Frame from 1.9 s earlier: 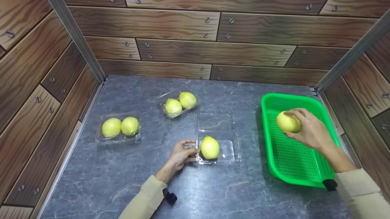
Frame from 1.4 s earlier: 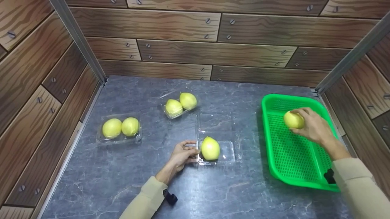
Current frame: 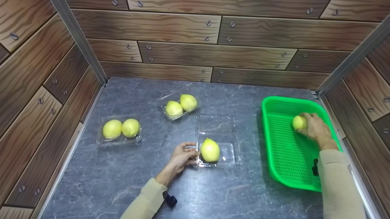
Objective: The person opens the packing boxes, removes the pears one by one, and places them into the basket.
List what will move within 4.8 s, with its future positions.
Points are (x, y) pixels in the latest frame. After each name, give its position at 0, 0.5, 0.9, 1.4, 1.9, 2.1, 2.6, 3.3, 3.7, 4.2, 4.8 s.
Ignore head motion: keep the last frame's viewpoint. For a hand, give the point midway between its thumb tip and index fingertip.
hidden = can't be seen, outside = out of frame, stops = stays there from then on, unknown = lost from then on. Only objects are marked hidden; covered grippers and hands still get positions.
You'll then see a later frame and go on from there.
right hand: (301, 125) (295, 117) (289, 113) (276, 114) (255, 125) (246, 132) (230, 146) (217, 151) (212, 152) stops

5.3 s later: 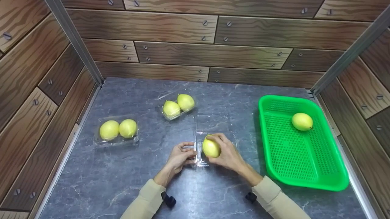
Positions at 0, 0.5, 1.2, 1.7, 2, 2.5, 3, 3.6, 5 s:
yellow pear: (211, 147) (217, 146) (229, 143) (243, 142) (252, 139) (266, 129) (277, 121) (281, 117) (281, 119)
right hand: (213, 150) (218, 149) (230, 146) (243, 146) (251, 143) (264, 132) (275, 123) (280, 120) (279, 119)

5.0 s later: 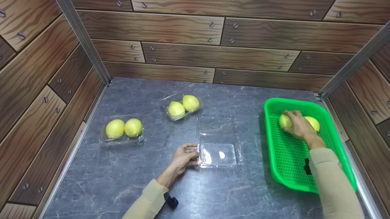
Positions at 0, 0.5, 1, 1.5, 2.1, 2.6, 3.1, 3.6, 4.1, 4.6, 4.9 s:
right hand: (285, 122) (284, 122) (284, 118) (277, 118) (262, 126) (250, 140) (241, 154) (225, 166) stops

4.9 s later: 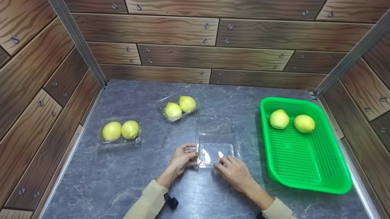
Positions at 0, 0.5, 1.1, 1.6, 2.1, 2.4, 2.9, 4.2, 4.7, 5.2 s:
open clear plastic clamshell box: (217, 143) (220, 140) (223, 134) (224, 128) (228, 122) (229, 119) (232, 114) (231, 108) stops
left hand: (204, 152) (207, 150) (210, 143) (213, 137) (216, 131) (219, 127) (222, 122) (219, 115) (204, 109) (187, 110)
right hand: (220, 167) (223, 165) (227, 157) (229, 151) (232, 144) (235, 140) (237, 135) (236, 125) (219, 121) (205, 118)

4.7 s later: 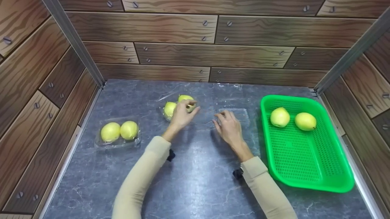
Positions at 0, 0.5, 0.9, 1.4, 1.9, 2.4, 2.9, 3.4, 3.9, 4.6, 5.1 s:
clear plastic box with two pears: (179, 106) (179, 106) (179, 106) (180, 107) (180, 108) (181, 110) (183, 114) (184, 117) (186, 120) (187, 125) (189, 128)
left hand: (204, 109) (187, 110) (186, 114) (185, 116) (185, 119) (186, 122) (186, 125) (186, 129) (187, 133) (189, 138) (190, 142)
right hand: (219, 121) (205, 118) (198, 114) (196, 114) (195, 113) (195, 115) (197, 119) (198, 124) (199, 128) (202, 133) (204, 137)

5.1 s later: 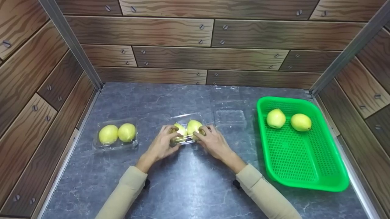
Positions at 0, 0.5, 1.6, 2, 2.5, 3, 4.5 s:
clear plastic box with two pears: (186, 130) (189, 134) (194, 144) (195, 147) (194, 149) (193, 150) (190, 151)
left hand: (187, 144) (188, 148) (192, 159) (192, 161) (191, 161) (188, 161) (172, 152)
right hand: (201, 139) (203, 144) (208, 156) (209, 160) (209, 163) (206, 166) (212, 165)

